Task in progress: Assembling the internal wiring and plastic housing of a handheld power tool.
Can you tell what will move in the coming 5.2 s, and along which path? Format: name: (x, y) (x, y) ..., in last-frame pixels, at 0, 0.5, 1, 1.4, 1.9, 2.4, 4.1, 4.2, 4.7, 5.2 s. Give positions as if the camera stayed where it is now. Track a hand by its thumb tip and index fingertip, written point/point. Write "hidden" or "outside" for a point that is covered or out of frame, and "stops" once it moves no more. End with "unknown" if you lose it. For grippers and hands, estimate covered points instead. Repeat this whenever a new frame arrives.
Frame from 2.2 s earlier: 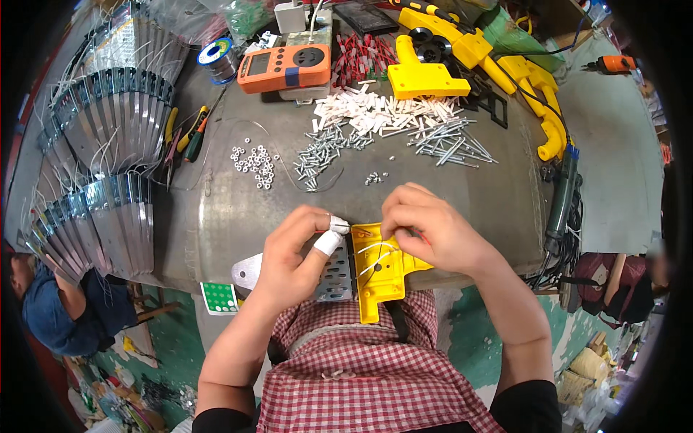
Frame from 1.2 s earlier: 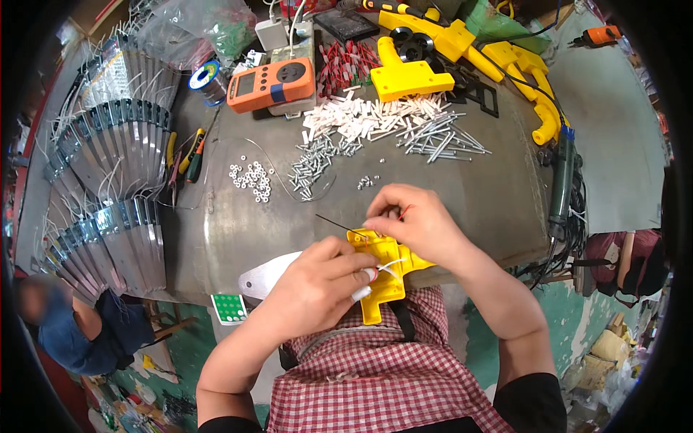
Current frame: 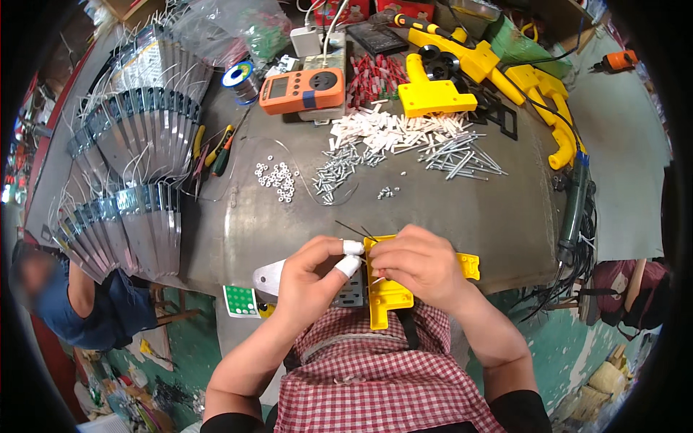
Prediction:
metal heating blade with perforated bracket and wires: (338, 285) (339, 284) (339, 285) (339, 284) (339, 283) (333, 285) (337, 284) (339, 286) (338, 285) (341, 268)
left hand: (354, 266)/(357, 250) (356, 244)/(359, 230) (356, 241)/(357, 234) unknown
right hand: (379, 269)/(380, 261) (366, 251)/(376, 231) (367, 255)/(375, 245) (368, 246)/(371, 245) (368, 250)/(370, 243) (365, 257)/(368, 251) (360, 262)/(360, 253) (355, 265)/(355, 258) (355, 265)/(358, 261) (365, 254)/(367, 248)

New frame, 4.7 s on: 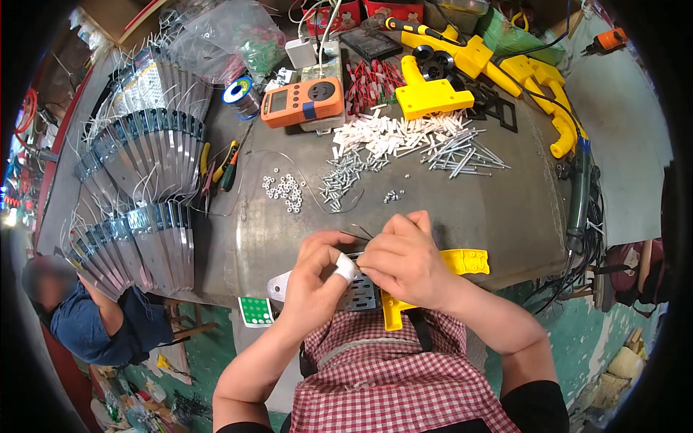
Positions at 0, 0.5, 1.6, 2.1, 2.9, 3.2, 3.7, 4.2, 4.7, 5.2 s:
yellow plastic housing half: (400, 292) (399, 279) (400, 276) (400, 276) (402, 279) (399, 280) (400, 280) (401, 276) stops
metal heating blade with perforated bracket and wires: (351, 290) (353, 274) (351, 270) (351, 270) (356, 273) (356, 269) (357, 271) (352, 264) (343, 261) (333, 279)
left hand: (350, 276)/(343, 266) (356, 255)/(350, 253) (337, 253)/(338, 243) (352, 257)/(346, 239) (356, 261)/(355, 244) (353, 257)/(352, 244) (350, 259)/(352, 247) (359, 251)/(348, 238) (346, 280)/(326, 230) (332, 311)/(322, 247)
right hand: (366, 270)/(369, 266) (375, 258)/(377, 252) (374, 254)/(379, 249) (375, 253)/(381, 248) (375, 256)/(383, 253) (380, 259)/(387, 248) (373, 265)/(376, 253) (376, 254)/(378, 248) (435, 236)/(444, 209) (594, 224)/(595, 225)

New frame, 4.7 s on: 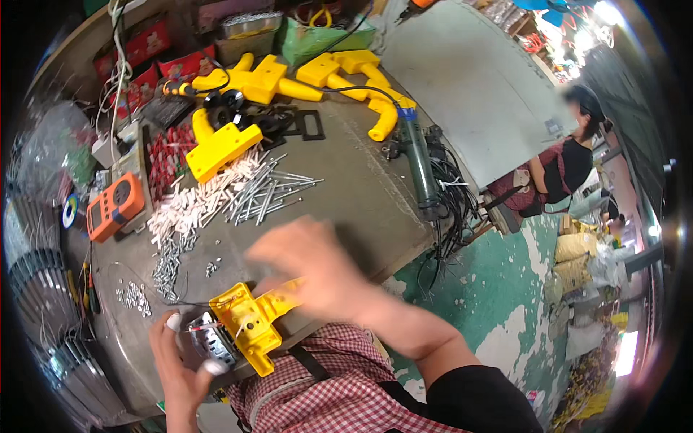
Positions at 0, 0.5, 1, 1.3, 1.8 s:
metal heating blade with perforated bracket and wires: (204, 341) (209, 358) (209, 353) (199, 363) (199, 363)
black power cord with plug: hidden (473, 189) (483, 109) (511, 109) (450, 170)
left hand: (219, 355)/(177, 320) (230, 383)/(184, 335) (229, 378)/(183, 329) (203, 385)/(143, 345) (340, 368)/(349, 324)
right hand: (266, 286)/(259, 260) (455, 177)/(457, 176) (479, 110)/(485, 95) (492, 92)/(483, 69) (460, 93)/(448, 67)

